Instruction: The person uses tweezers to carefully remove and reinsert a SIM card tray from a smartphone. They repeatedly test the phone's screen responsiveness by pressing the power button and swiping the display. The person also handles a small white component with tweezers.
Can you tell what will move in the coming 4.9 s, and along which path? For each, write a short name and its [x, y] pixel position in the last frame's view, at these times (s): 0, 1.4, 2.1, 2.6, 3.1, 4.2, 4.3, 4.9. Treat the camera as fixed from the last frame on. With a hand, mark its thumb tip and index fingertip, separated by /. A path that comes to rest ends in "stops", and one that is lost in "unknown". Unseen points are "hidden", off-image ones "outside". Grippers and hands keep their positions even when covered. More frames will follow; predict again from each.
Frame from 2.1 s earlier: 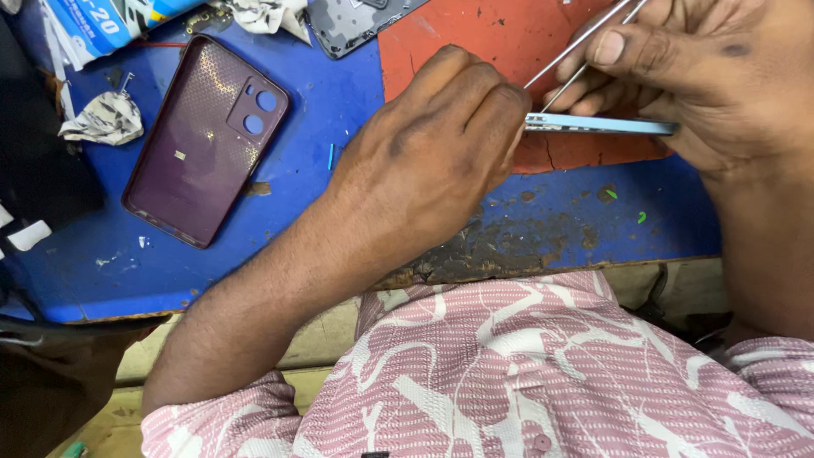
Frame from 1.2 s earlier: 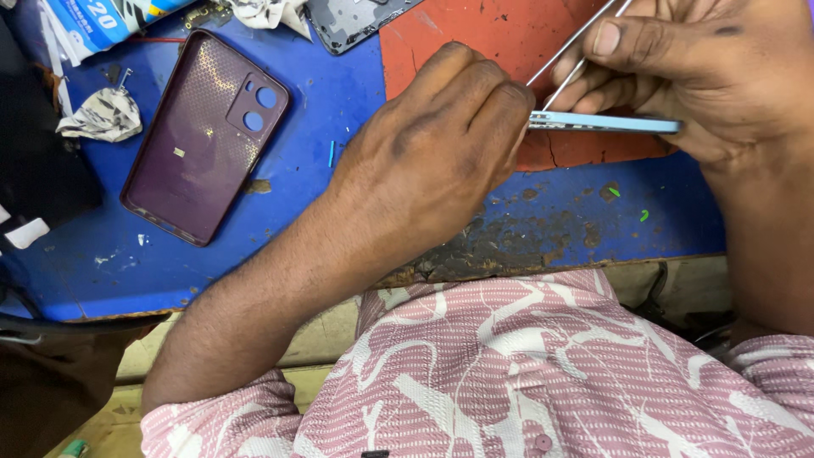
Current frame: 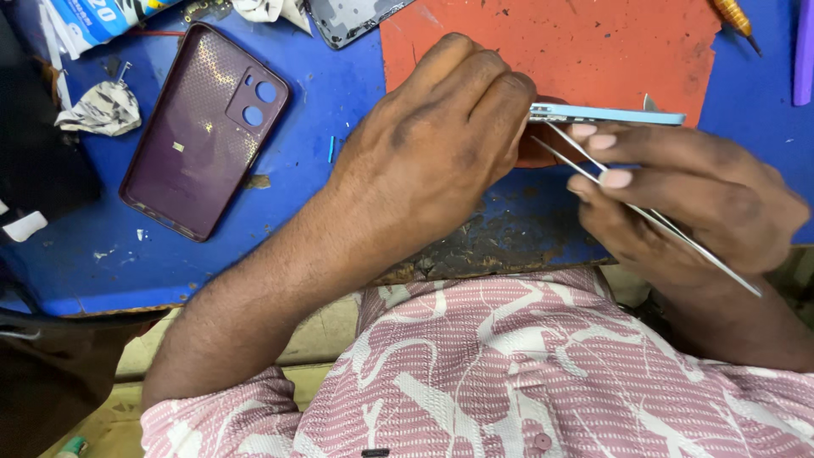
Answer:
metal tweezers: [651, 214] [641, 207] [641, 209] [646, 208] [644, 206] [656, 203] [656, 203] [736, 147]
right hand: [574, 184]/[611, 168] [559, 182]/[624, 171] [556, 183]/[615, 170] [560, 181]/[615, 171] [560, 180]/[616, 169] [573, 164]/[630, 160] [573, 158]/[623, 161] [698, 153]/[724, 127]

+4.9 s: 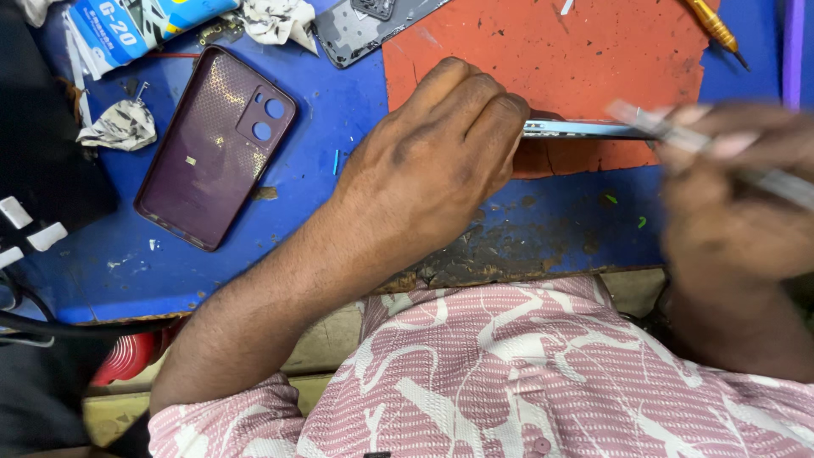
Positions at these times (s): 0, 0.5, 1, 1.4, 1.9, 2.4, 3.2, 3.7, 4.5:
light blue smartphone: [575, 129] [591, 122] [592, 131] [579, 103] [583, 116] [592, 124] [592, 125] [595, 122] [593, 108]
metal tweezers: [725, 155] [772, 74] outside outside [772, 42] [718, 90] [718, 80] [788, 33] [689, 202]
left hand: [514, 149]/[505, 128] [511, 136]/[520, 117] [505, 148]/[541, 115] [498, 129]/[524, 99] [527, 145]/[520, 113] [516, 147]/[525, 119] [520, 148]/[524, 120] [510, 137]/[523, 111] [519, 153]/[521, 138]
right hand: [689, 161]/[712, 136] [708, 85]/[736, 74] [777, 85]/[792, 75] [802, 97]/[801, 87] [705, 58]/[725, 53] [665, 68]/[683, 73] [673, 67]/[681, 66] [766, 45]/[767, 54] [590, 155]/[619, 161]

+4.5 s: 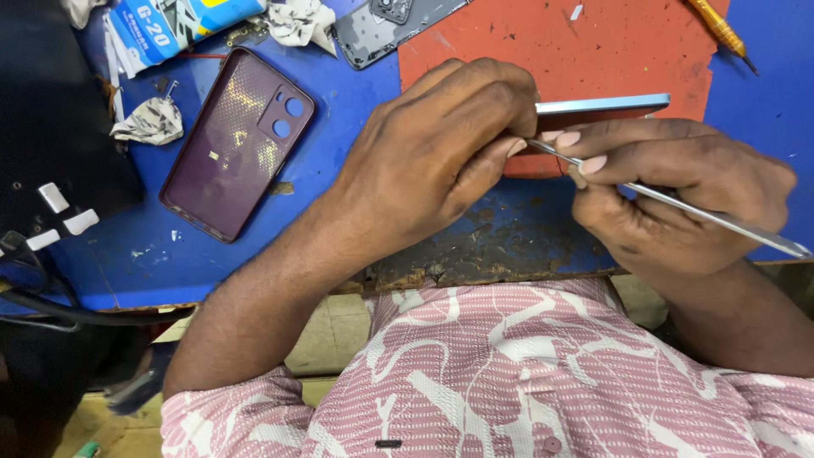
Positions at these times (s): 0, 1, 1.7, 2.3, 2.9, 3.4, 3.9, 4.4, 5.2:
light blue smartphone: [572, 109] [581, 107] [579, 110] [570, 112] [565, 111] [568, 109] [549, 132] [542, 141] [540, 137]
metal tweezers: [664, 197] [813, 106] [744, 149] [681, 152] [671, 144] [679, 143] [695, 143] [683, 145] [682, 140]
left hand: [506, 152]/[506, 137] [494, 136]/[489, 134] [507, 149]/[509, 145] [507, 155]/[502, 152] [504, 161]/[501, 155] [504, 159]/[495, 156] [498, 138]/[521, 97] [481, 148]/[524, 84] [491, 152]/[515, 85]
right hand: [573, 155]/[597, 159] [777, 109]/[769, 107] [735, 154]/[739, 122] [614, 146]/[668, 137] [596, 148]/[659, 131] [603, 143]/[666, 130] [636, 121]/[669, 123] [627, 139]/[659, 134] [620, 138]/[671, 128]

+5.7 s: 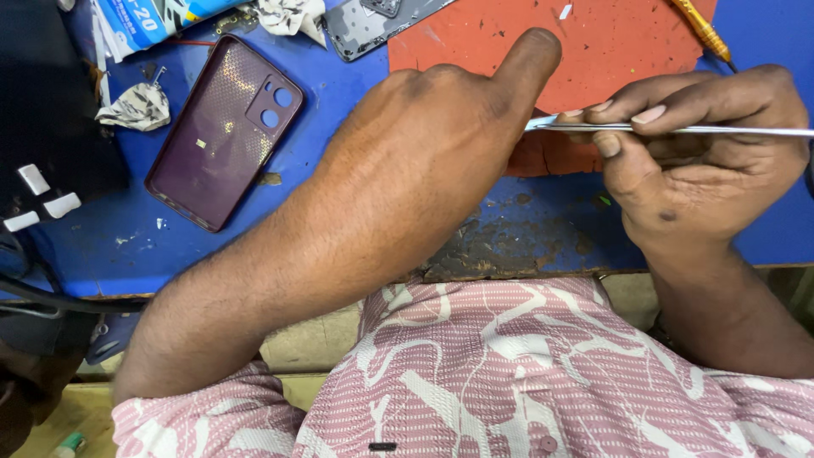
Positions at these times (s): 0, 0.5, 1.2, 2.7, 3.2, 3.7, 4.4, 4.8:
metal tweezers: [680, 129] [683, 123] [663, 157] [657, 161] [651, 166] [658, 165] [649, 169] [661, 165]
left hand: [495, 128]/[519, 57] [502, 131]/[542, 49] [487, 148]/[519, 70] [496, 146]/[518, 82] stops
right hand: [611, 128]/[664, 118] [611, 119]/[675, 107] [587, 140]/[624, 146] [587, 151]/[627, 136] [575, 154]/[608, 144] [579, 150]/[613, 139] [571, 157]/[609, 139] [588, 147]/[637, 135]

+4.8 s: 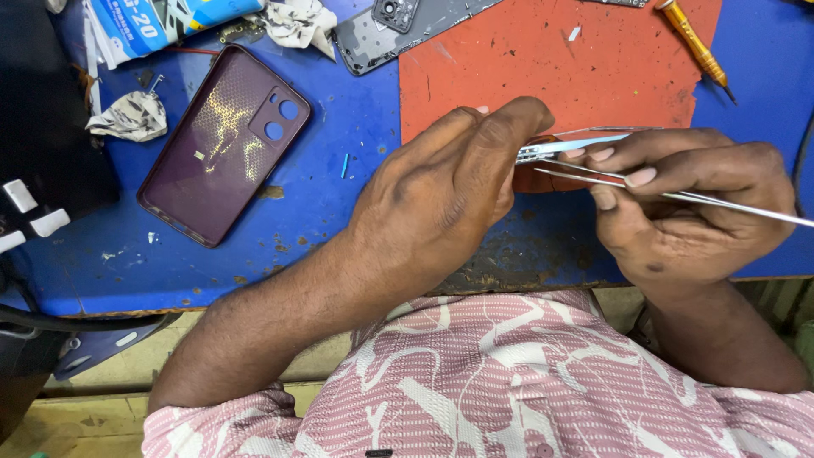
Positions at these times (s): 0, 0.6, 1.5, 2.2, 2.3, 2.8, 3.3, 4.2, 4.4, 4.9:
light blue smartphone: [563, 145] [566, 141] [571, 144] [587, 149] [582, 152] [550, 161] [527, 153] [512, 150] [499, 150] [510, 114]
metal tweezers: [677, 195] [665, 198] [686, 205] [678, 227] [720, 222] [633, 222] [606, 213] [668, 203] [647, 195] [715, 174]
left hand: [505, 170]/[535, 114] [509, 166]/[533, 106] [508, 168]/[534, 117] [511, 187]/[557, 118] [514, 178]/[556, 114] [512, 181]/[568, 101] [525, 175]/[504, 146] [509, 158]/[503, 126] [509, 160]/[507, 117] [512, 135]/[501, 60]
right hand: [602, 171]/[653, 162] [582, 176]/[616, 166] [600, 177]/[641, 181] [589, 195]/[640, 195] [599, 193]/[649, 188] [568, 162]/[581, 142] [578, 159]/[548, 153] [563, 170]/[591, 136] [552, 170]/[570, 147] [575, 156]/[641, 102]

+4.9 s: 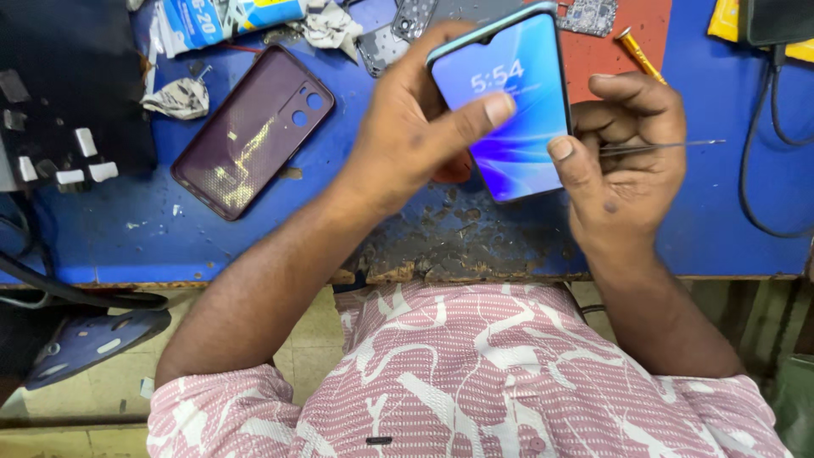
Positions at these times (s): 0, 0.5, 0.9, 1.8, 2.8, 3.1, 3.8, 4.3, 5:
light blue smartphone: [504, 104] [487, 119] [492, 131] [494, 130] [471, 94] [502, 71] [504, 75] [505, 76] [510, 91]
metal tweezers: [655, 146] [645, 112] [630, 106] [628, 116] [585, 148] [608, 126] [606, 155] [673, 148] [651, 158]
left hand: [506, 109]/[497, 62] [509, 140]/[509, 100] [511, 154]/[514, 120] [508, 156]/[512, 125] [495, 107]/[485, 62] [499, 121]/[499, 66] [499, 143]/[502, 62] [509, 119]/[513, 78] [441, 79]/[522, 97]
right hand: [554, 140]/[598, 99] [565, 126]/[557, 123] [555, 148]/[559, 148] [558, 151]/[559, 151] [531, 165]/[525, 141] [539, 147]/[533, 121] [551, 148]/[543, 120] [587, 123]/[589, 107] [565, 129]/[578, 103]

